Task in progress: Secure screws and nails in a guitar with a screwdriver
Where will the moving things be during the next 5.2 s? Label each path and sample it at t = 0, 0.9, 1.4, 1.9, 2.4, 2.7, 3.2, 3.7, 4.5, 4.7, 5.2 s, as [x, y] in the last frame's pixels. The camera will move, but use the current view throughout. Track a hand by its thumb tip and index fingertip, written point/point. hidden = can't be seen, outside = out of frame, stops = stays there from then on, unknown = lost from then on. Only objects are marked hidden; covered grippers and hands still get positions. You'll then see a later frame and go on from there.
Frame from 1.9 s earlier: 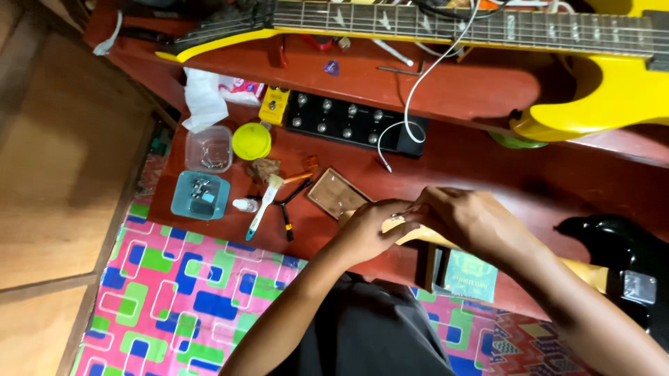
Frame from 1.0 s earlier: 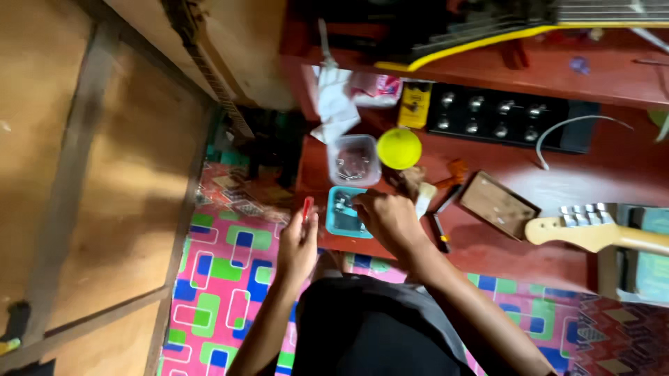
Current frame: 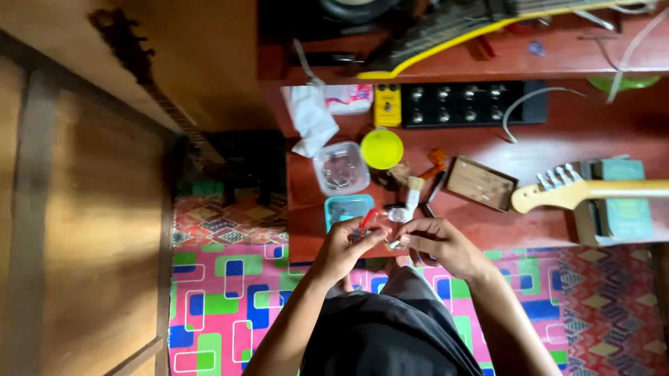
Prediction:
red-handled screwdriver: [368, 219] [545, 167] [530, 174] [527, 175] [392, 217] [302, 225] [318, 228] [313, 226] [571, 206] [551, 193] [531, 190]
chrome tuning peg: [395, 244] [490, 198] [536, 176] [533, 184] [531, 183] stops
left hand: [387, 232]/[388, 226] [558, 175]/[541, 182] [544, 178]/[528, 179] [545, 178]/[523, 181] [402, 217]/[400, 217] [315, 227]/[310, 224] [327, 236]/[325, 236] [326, 234]/[324, 236] [586, 207]/[576, 218] [557, 195]/[557, 190] [533, 193]/[538, 182]
right hand: [405, 241]/[402, 243] [551, 194]/[551, 187] [550, 191]/[552, 190] [558, 197]/[561, 188] [479, 219]/[475, 216] [353, 230]/[352, 229] [343, 224]/[347, 230] [344, 227]/[349, 227] [581, 212]/[571, 212] [563, 198]/[562, 198] [536, 203]/[543, 193]

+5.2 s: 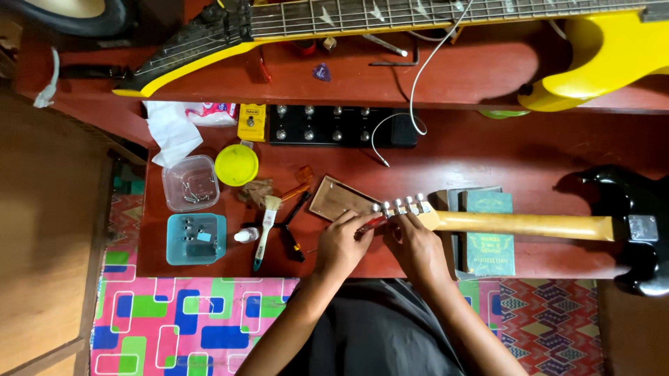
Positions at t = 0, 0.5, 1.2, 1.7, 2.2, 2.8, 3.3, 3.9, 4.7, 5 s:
red-handled screwdriver: [371, 223] [372, 223] [379, 225] [376, 223] [386, 222] [445, 220] [440, 226] [427, 215] [414, 212] [415, 211]
chrome tuning peg: [376, 210] [374, 210] [374, 210] [373, 209] [373, 211] [375, 213] [374, 216] [376, 216] [389, 221] [386, 221]
left hand: [374, 227]/[379, 215] [373, 232]/[375, 219] [375, 230]/[380, 220] [379, 230]/[378, 220] [378, 229]/[379, 218] [380, 229]/[381, 220] [380, 228]/[380, 221] [380, 228]/[378, 222] [423, 223]/[428, 207] [420, 225]/[422, 208]
right hand: [383, 237]/[391, 227] [381, 235]/[390, 228] [387, 232]/[392, 225] [381, 222]/[388, 233] [394, 215]/[387, 223] [459, 216]/[444, 211] [450, 222]/[436, 221] [418, 207]/[421, 211] [405, 228]/[408, 225] [406, 218]/[419, 223]

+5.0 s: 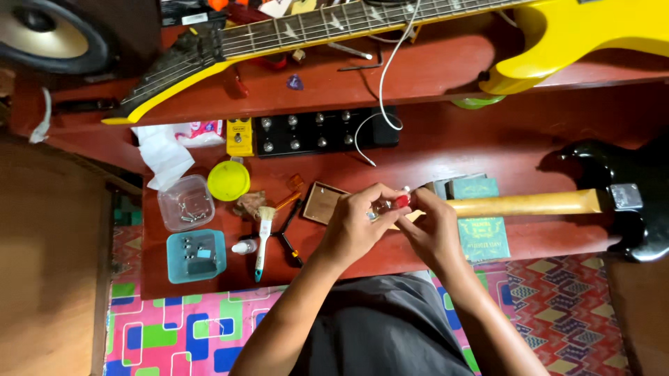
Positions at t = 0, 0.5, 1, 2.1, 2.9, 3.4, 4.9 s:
red-handled screwdriver: [399, 202] [397, 206] [405, 206] [417, 204] [407, 201] [392, 199] [411, 223]
left hand: [404, 213]/[404, 197] [398, 220]/[401, 201] [407, 227]/[407, 204] [410, 214]/[416, 204] [402, 209]/[407, 205] [395, 214]/[395, 202] [416, 227]/[421, 222]
right hand: [393, 210]/[406, 213] [401, 211]/[402, 198] [401, 215]/[416, 202] [414, 212]/[421, 205] [407, 207]/[414, 201] [392, 210]/[401, 200] [411, 234]/[426, 223]

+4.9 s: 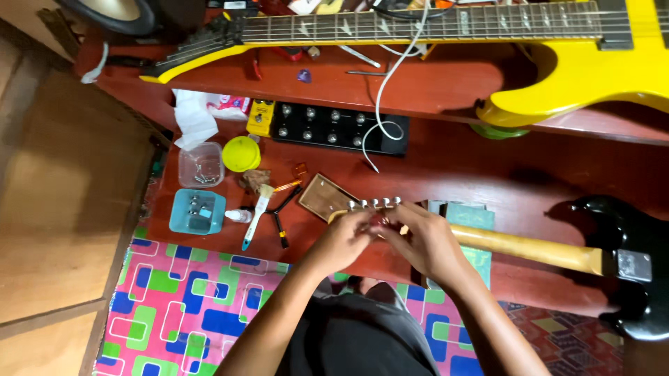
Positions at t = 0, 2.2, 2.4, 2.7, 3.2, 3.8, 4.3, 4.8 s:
red-handled screwdriver: [377, 225] hidden hidden [301, 183] [309, 209] [309, 208] [319, 206] [317, 204]
chrome tuning peg: hidden [324, 211] [363, 211] [362, 210] [338, 210] hidden hidden hidden
right hand: [374, 234]/[389, 228] [306, 217]/[314, 200] [349, 215]/[360, 199] [356, 212]/[360, 199] [336, 206]/[335, 192] [327, 205]/[324, 193] [331, 209]/[327, 200] [329, 207]/[327, 193]

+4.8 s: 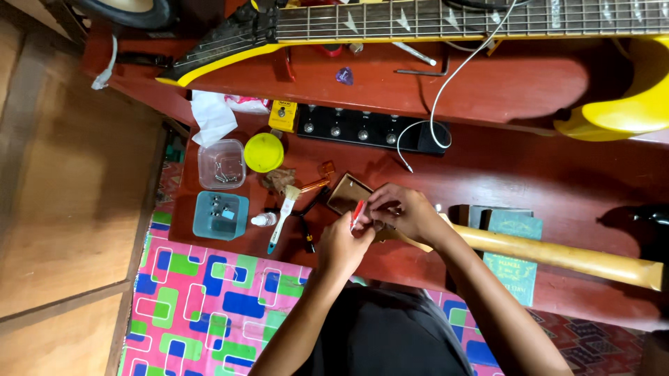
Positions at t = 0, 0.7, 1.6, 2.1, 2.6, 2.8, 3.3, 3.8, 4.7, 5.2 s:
red-handled screwdriver: [358, 214] [155, 213] [180, 217] [175, 217] [176, 219] [174, 221] [180, 221] [180, 220] [153, 221] [249, 238]
left hand: [371, 229]/[365, 223] [168, 216]/[172, 212] [188, 228]/[190, 220] [183, 226]/[189, 221] [185, 225]/[190, 223] [184, 227]/[190, 223] [191, 225]/[196, 221] [193, 225]/[197, 222] [167, 225]/[172, 221] [269, 254]/[280, 251]
right hand: [371, 218]/[368, 202] [219, 228]/[218, 221] [247, 223]/[240, 229] [233, 212]/[229, 224] [244, 219]/[238, 228] [240, 226]/[237, 229] [230, 221]/[228, 231] [224, 225]/[224, 231] [204, 225]/[200, 220] [274, 254]/[279, 254]

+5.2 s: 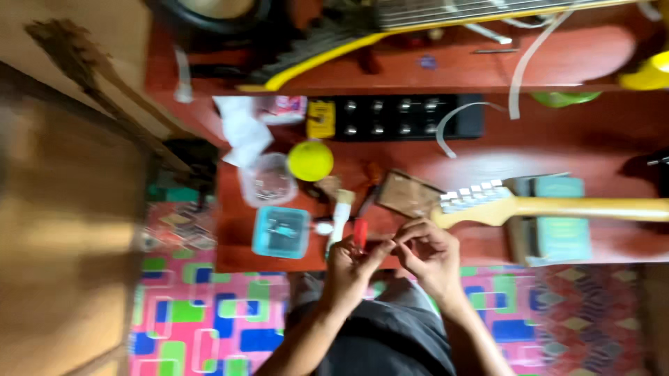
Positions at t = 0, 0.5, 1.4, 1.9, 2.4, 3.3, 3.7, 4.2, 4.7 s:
red-handled screwdriver: [360, 233] [433, 214] [431, 200] [436, 202] [438, 204] [437, 206] [437, 208] [436, 209] [453, 212]
left hand: [390, 243]/[394, 240] [454, 217]/[451, 212] [447, 207]/[439, 202] [453, 207]/[442, 205] [455, 208]/[441, 209] [451, 209]/[440, 209] [448, 211]/[438, 211] [449, 211]/[438, 210] [451, 213]/[458, 204]
right hand: [395, 241]/[397, 241] [471, 221]/[473, 218] [458, 216]/[458, 212] [457, 218]/[459, 210] [457, 217]/[463, 212] [454, 220]/[460, 213] [455, 220]/[459, 214] [460, 214]/[460, 212] [467, 219]/[464, 217]

